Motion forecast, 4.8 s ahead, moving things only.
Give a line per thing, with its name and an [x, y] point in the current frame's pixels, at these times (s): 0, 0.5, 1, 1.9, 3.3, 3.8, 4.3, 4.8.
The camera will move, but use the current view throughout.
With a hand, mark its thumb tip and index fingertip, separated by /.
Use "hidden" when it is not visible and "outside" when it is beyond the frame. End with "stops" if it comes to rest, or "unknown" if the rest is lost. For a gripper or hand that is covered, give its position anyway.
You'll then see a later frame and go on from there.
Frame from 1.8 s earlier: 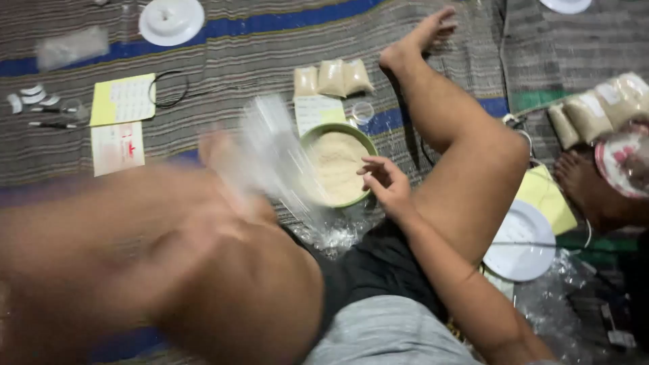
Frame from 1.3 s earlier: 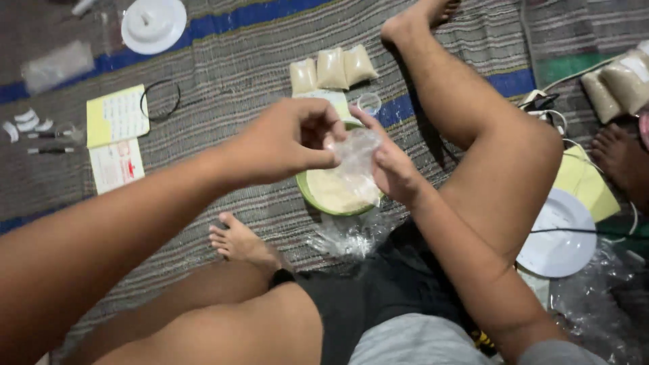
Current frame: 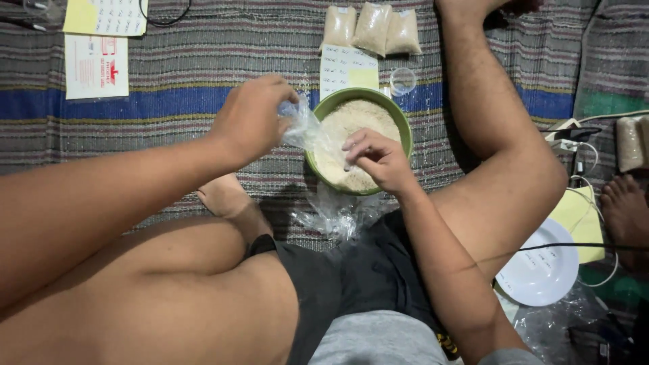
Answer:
small clear plastic bag: [314, 137] [327, 136] [310, 141] [310, 141] [327, 152] [329, 156] [335, 154] [322, 153]
left hand: [284, 119]/[293, 106] [302, 147]/[327, 104] [288, 157]/[308, 122] [285, 143]/[306, 128] [335, 161]/[344, 137] [331, 160]/[345, 138] [332, 160]/[339, 155] [323, 152]/[329, 133]
right hand: [347, 159]/[347, 158] [350, 151]/[348, 131] [350, 150]/[344, 131] [334, 189]/[336, 152] [371, 140]/[353, 137] [368, 141]/[354, 136] [352, 129]/[362, 115] [348, 146]/[347, 133]

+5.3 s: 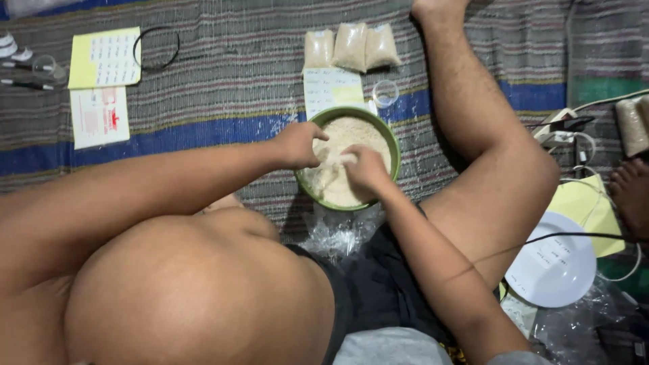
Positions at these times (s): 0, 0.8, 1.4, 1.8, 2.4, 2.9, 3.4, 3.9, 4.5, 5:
small clear plastic bag: [318, 165] [325, 162] [325, 155] [326, 156] [314, 159] [313, 154] [316, 150] [322, 154] [313, 154] [312, 154]
left hand: [316, 164]/[326, 142] [327, 174]/[335, 149] [330, 164]/[334, 137] [325, 158]/[328, 134] [310, 151]/[317, 131] [310, 162]/[319, 135] [317, 161]/[325, 136] [324, 166]/[331, 136] [311, 167]/[321, 141] [309, 168]/[319, 138]
right hand: [344, 169]/[340, 158] [362, 131]/[350, 119] [342, 143]/[339, 119] [337, 152]/[329, 129] [342, 170]/[340, 150] [351, 128]/[340, 124] [340, 133]/[335, 129] [334, 143]/[335, 124] [347, 168]/[339, 148] [343, 131]/[334, 126]

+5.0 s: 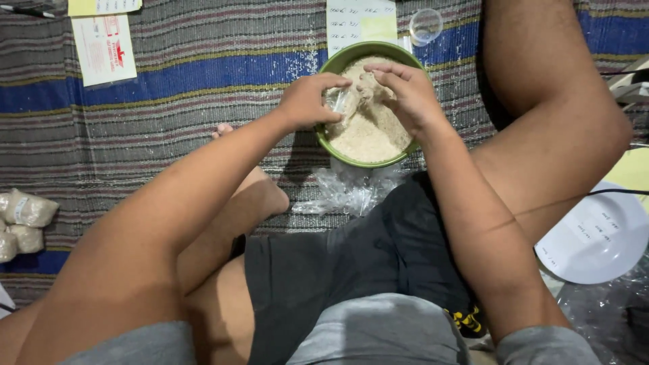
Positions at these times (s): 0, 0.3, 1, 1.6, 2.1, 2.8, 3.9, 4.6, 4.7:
small clear plastic bag: [340, 103] [340, 105] [353, 104] [348, 94] [342, 96] [341, 97] [336, 98] stops
left hand: [334, 119]/[349, 84] [335, 121]/[346, 85] [353, 124]/[352, 87] [341, 108]/[356, 66] [333, 110]/[354, 75] [334, 110]/[356, 82] [320, 97]/[340, 78] [303, 90]/[352, 74] [301, 88]/[349, 72]
right hand: [379, 76]/[367, 69] [374, 74]/[365, 61] [373, 76]/[365, 55] [374, 97]/[369, 76] [370, 106]/[364, 90] [361, 109]/[355, 84] [361, 108]/[360, 103] [397, 77]/[398, 52] [399, 84]/[395, 61]

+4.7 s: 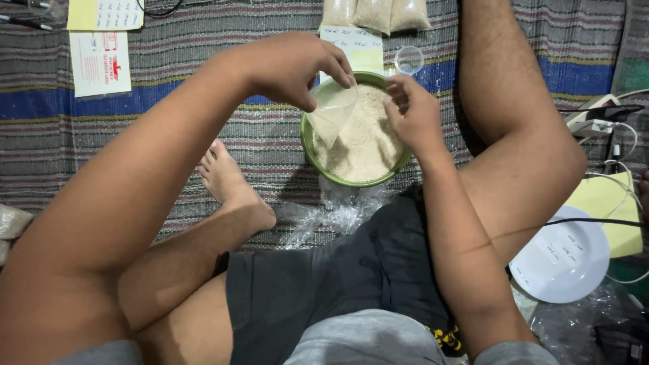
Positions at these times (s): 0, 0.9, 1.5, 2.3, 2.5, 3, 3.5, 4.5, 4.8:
small clear plastic bag: [331, 113] [335, 129] [338, 127] [336, 149] [336, 149] [346, 130] [346, 127] [360, 129] [361, 120]
left hand: [299, 101]/[346, 90] [311, 128]/[335, 114] [320, 121]/[339, 107] [337, 144]/[364, 116] [342, 141]/[363, 115] [349, 113]/[349, 115] [348, 99]/[349, 102] [361, 113]/[362, 118] [357, 111]/[358, 115]
right hand: [389, 104]/[386, 84] [397, 96]/[379, 104] [407, 94]/[368, 97] [408, 89]/[362, 94] [406, 89]/[361, 95] [408, 90]/[382, 94] [382, 103]/[370, 109] [382, 94]/[373, 94] [372, 77]/[371, 75]

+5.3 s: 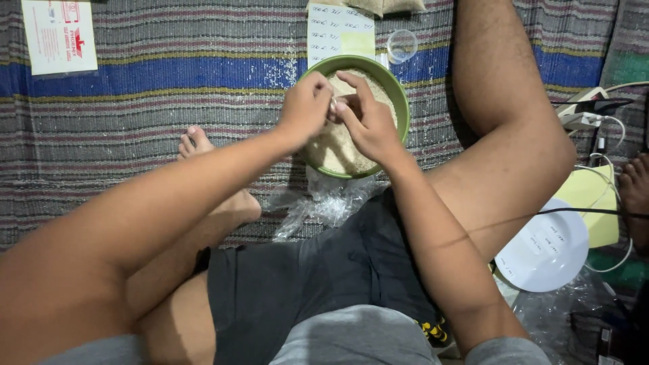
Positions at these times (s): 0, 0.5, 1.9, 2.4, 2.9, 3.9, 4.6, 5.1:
small clear plastic bag: [332, 114] [333, 110] [347, 117] [336, 108] [343, 104] [345, 108] [354, 104] [346, 111]
left hand: [330, 89]/[335, 93] [336, 70]/[341, 79] [325, 95]/[329, 98] [318, 99]/[336, 81] [330, 108]/[353, 76] [348, 85]/[361, 84] [352, 93]/[359, 91] [354, 99]/[358, 89]
right hand: [340, 105]/[338, 74] [354, 124]/[346, 105] [348, 139]/[350, 138] [356, 143]/[368, 101] [385, 93]/[373, 86] [405, 83]/[390, 51] [385, 97]/[378, 56] [384, 90]/[377, 60]

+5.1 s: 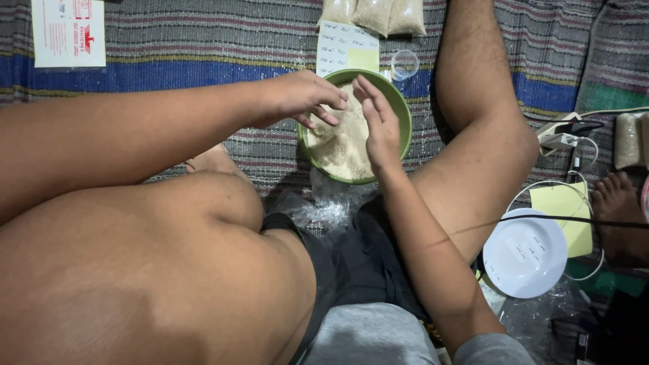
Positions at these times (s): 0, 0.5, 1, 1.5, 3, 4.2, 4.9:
left hand: [341, 105]/[343, 99] [340, 105]/[342, 98] [343, 105]/[341, 99] [342, 104]/[342, 101] [344, 104]/[346, 106] [327, 97]/[336, 92] [320, 94]/[335, 92]
right hand: [366, 100]/[360, 75] [366, 107]/[361, 116] [360, 111]/[364, 109] [362, 105]/[365, 109] [354, 124]/[359, 99] [372, 113]/[366, 103] [343, 122]/[347, 117]

